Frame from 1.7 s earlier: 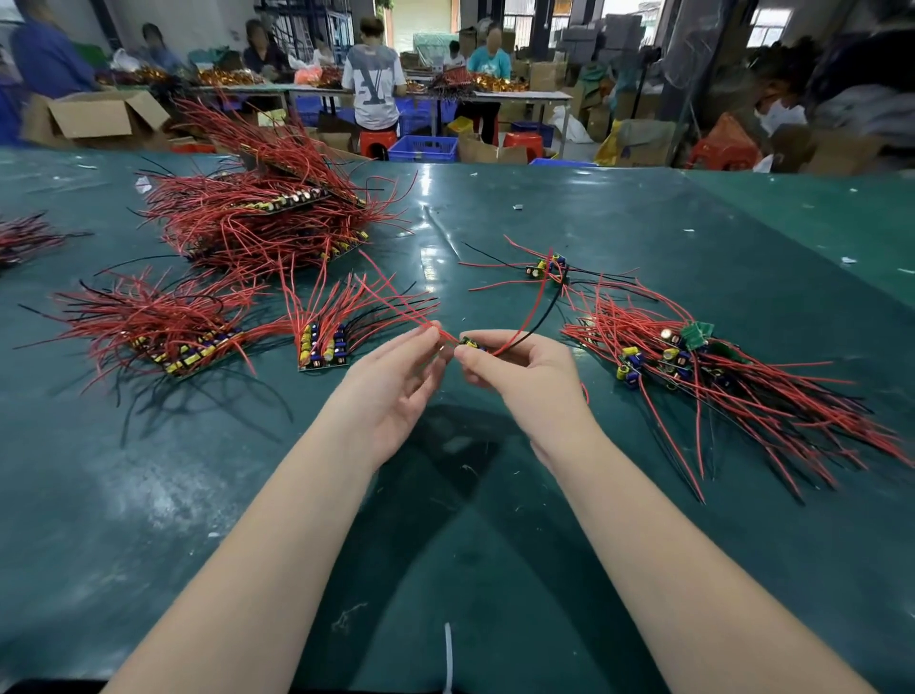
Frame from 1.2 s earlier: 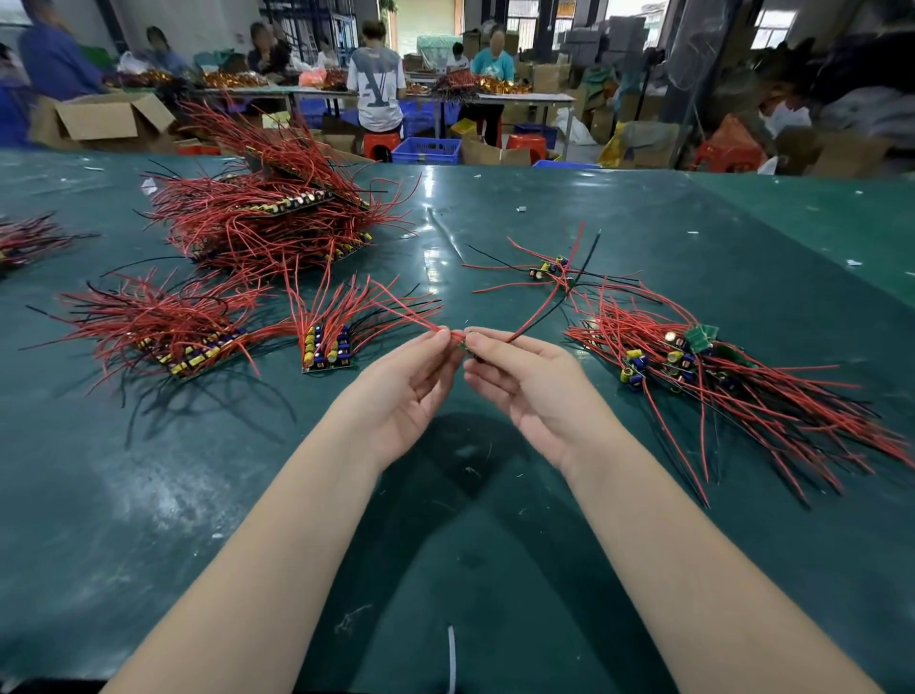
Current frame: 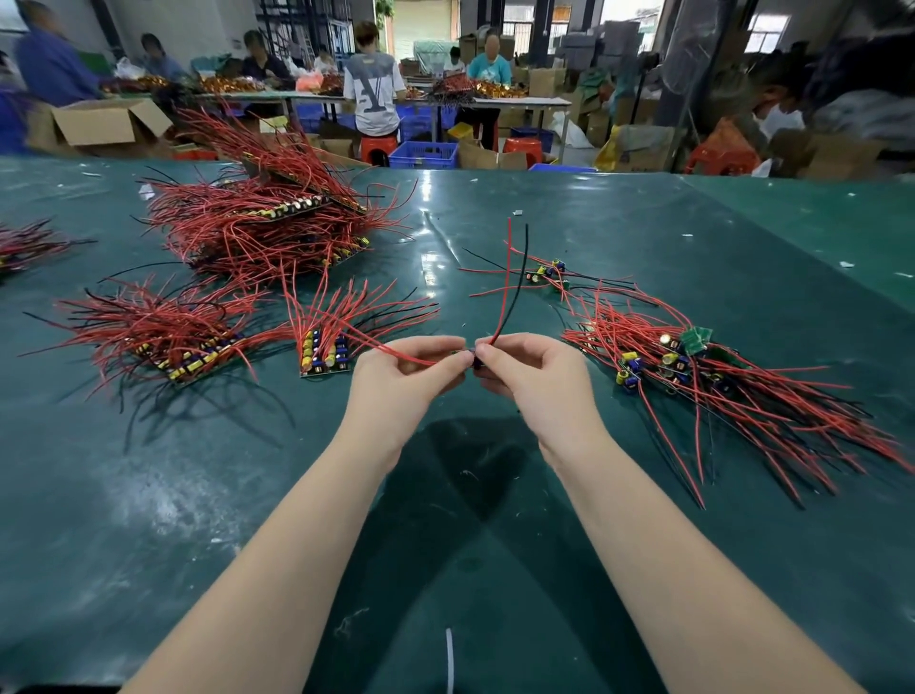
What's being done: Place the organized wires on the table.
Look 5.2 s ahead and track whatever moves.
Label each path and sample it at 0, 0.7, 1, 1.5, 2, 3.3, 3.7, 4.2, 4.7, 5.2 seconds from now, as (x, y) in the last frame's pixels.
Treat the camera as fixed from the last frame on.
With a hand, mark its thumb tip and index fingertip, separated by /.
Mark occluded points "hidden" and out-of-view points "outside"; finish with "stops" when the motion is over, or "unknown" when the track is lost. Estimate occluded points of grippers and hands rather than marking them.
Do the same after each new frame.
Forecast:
small circuit board with red and black wires: (475, 358) (472, 346) (473, 342) (471, 335) (468, 335) (460, 341) (460, 344) (449, 346) (443, 347) (438, 343)
left hand: (468, 359)/(465, 342) (459, 349)/(461, 335) (457, 344)/(461, 324) (457, 338)/(463, 321) (452, 335)/(457, 322) (454, 337)/(451, 326) (453, 340)/(450, 331) (443, 344)/(441, 335) (435, 341)/(433, 333) (428, 337)/(426, 329)
right hand: (478, 349)/(476, 347) (482, 338)/(484, 333) (479, 335)/(487, 325) (489, 329)/(487, 327) (493, 332)/(503, 328) (497, 325)/(499, 324) (514, 322)/(522, 316) (529, 327)/(531, 326) (551, 308)/(545, 313) (561, 303)/(554, 313)

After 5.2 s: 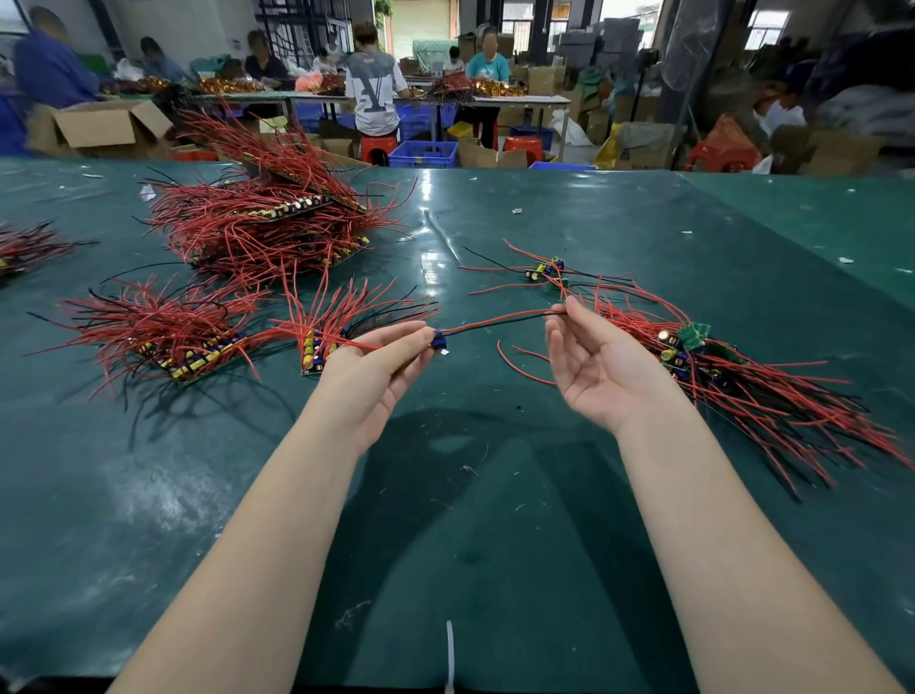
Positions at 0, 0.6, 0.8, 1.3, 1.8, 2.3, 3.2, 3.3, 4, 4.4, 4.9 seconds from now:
small circuit board with red and black wires: (437, 341) (443, 348) (439, 346) (446, 342) (470, 353) (485, 343) (502, 331) (507, 327) hidden hidden hidden
left hand: (427, 334)/(426, 327) (436, 344)/(434, 336) (432, 342)/(429, 334) (438, 338)/(436, 327) (460, 349)/(460, 336) (441, 338)/(451, 336) (378, 315)/(385, 314) (373, 313)/(380, 311) (338, 338)/(353, 326) (316, 361)/(315, 331) (329, 353)/(321, 339)
right hand: (558, 300)/(552, 309) (563, 307)/(563, 318) (562, 305)/(562, 314) (573, 292)/(561, 300) (493, 346)/(491, 338) (488, 340)/(488, 335) (505, 327)/(501, 328) (509, 325)/(508, 324) (622, 332)/(622, 338) (615, 365)/(610, 341) (616, 341)/(603, 331)

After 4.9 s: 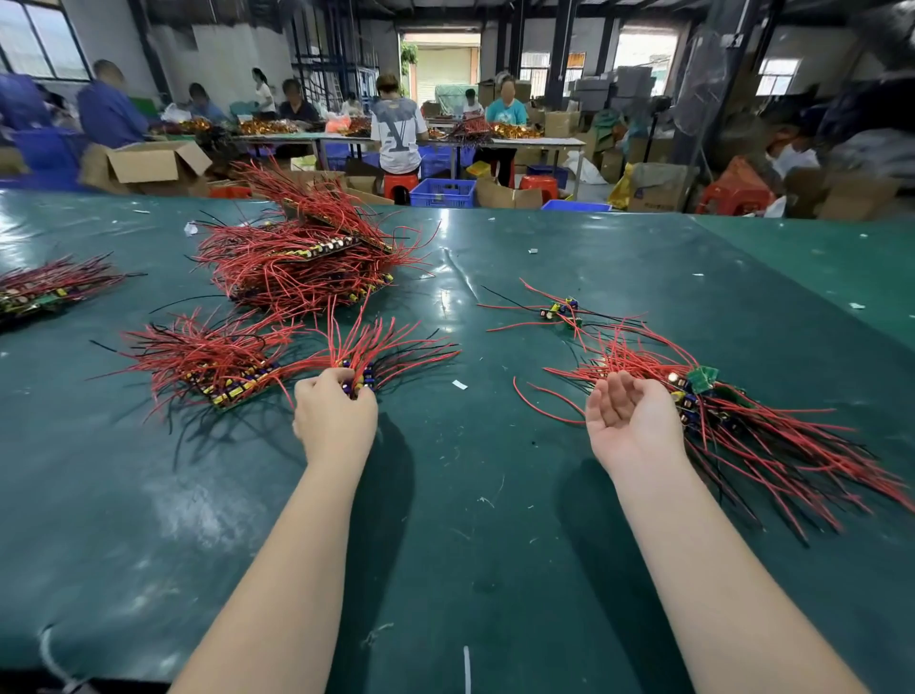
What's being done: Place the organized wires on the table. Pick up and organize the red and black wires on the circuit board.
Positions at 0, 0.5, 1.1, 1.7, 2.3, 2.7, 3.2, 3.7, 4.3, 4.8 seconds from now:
circuit board panel with red and black wires: (356, 378) (377, 370) (413, 380) (464, 358) (489, 376) (501, 387) (504, 397) (508, 409) stops
left hand: (358, 386)/(351, 372) (366, 366)/(333, 360) (409, 375)/(356, 349) (419, 344)/(422, 330) (468, 366)/(473, 342) (479, 382)/(482, 361) (485, 388)/(487, 386) (483, 392)/(485, 392) (488, 394)/(489, 396) (488, 398)/(491, 401)
right hand: (628, 382)/(615, 373) (595, 368)/(591, 366) (572, 362)/(565, 361) (515, 363)/(502, 384) (497, 377)/(510, 362) (496, 374)/(506, 383) (502, 381)/(498, 387) (501, 387)/(505, 389) (507, 386)/(513, 390) (509, 386)/(510, 387)

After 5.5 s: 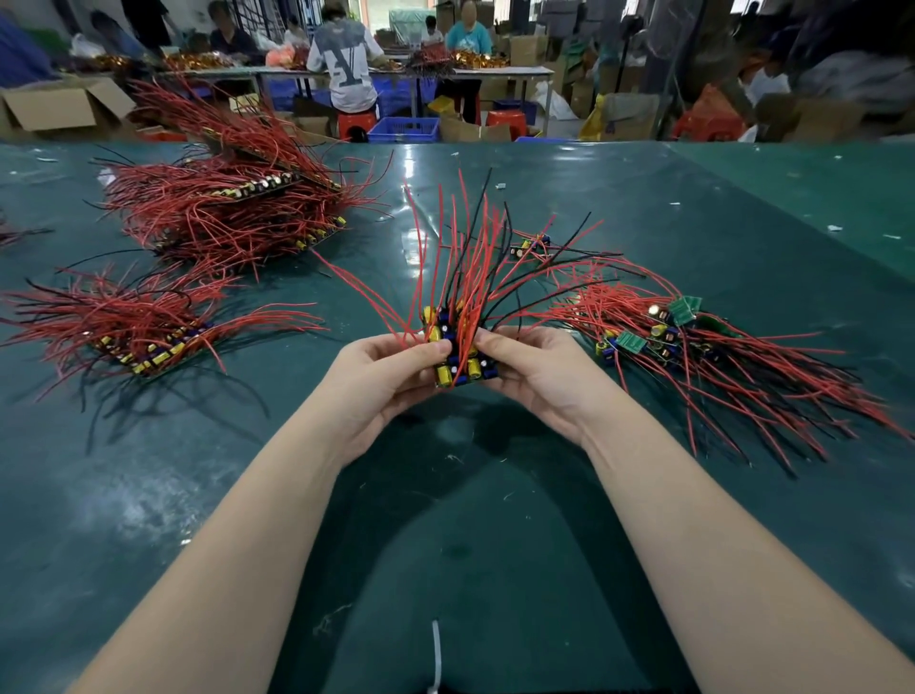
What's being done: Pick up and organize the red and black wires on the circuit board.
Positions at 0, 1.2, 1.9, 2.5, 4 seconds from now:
circuit board panel with red and black wires: (460, 349) (456, 353) (457, 357) (457, 358) (325, 280)
left hand: (449, 346)/(445, 342) (441, 335)/(442, 336) (438, 337)/(451, 344) (435, 337)/(448, 344) (301, 261)/(305, 263)
right hand: (469, 336)/(473, 338) (464, 330)/(457, 343) (466, 330)/(460, 337) (463, 325)/(451, 336) (397, 292)/(392, 305)

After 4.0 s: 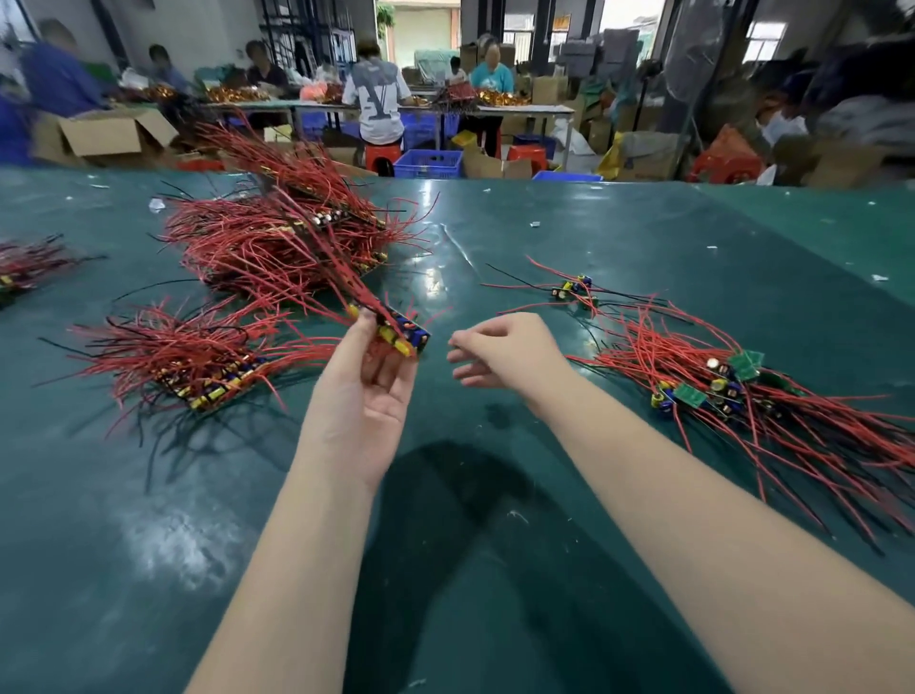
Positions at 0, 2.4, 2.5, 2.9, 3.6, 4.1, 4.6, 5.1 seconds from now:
circuit board panel with red and black wires: (390, 329) (531, 417) (532, 418) (534, 415) (433, 370) stops
small circuit board with red and black wires: hidden (552, 399) (554, 399) (563, 393) (577, 381) (543, 387) (535, 385) (544, 392)
right hand: (456, 340)/(451, 354) (549, 396)/(539, 402) (553, 398)/(540, 407) (566, 386)/(559, 393) (572, 371)/(566, 382) (541, 386)/(534, 391) (545, 389)/(537, 376) (549, 389)/(556, 384)

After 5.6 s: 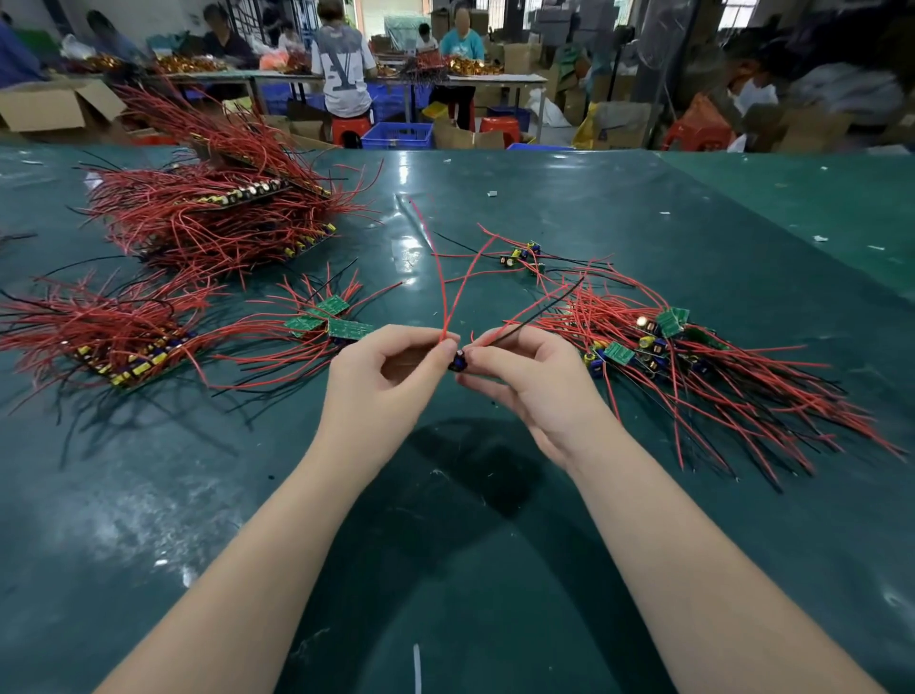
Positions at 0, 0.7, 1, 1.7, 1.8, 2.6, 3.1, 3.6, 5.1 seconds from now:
left hand: (449, 349)/(457, 340) (439, 351)/(442, 346) (445, 360)/(448, 348) (446, 349)/(452, 341) (440, 345)/(446, 336) (436, 349)/(446, 353) (445, 363)/(455, 359) (451, 363)/(453, 350) (438, 356)/(443, 348)
right hand: (464, 357)/(473, 350) (461, 357)/(465, 352) (465, 355)/(470, 351) (475, 345)/(480, 340) (486, 337)/(491, 333) (464, 361)/(465, 347) (466, 359)/(466, 348) (478, 343)/(483, 338) (531, 298)/(524, 307)

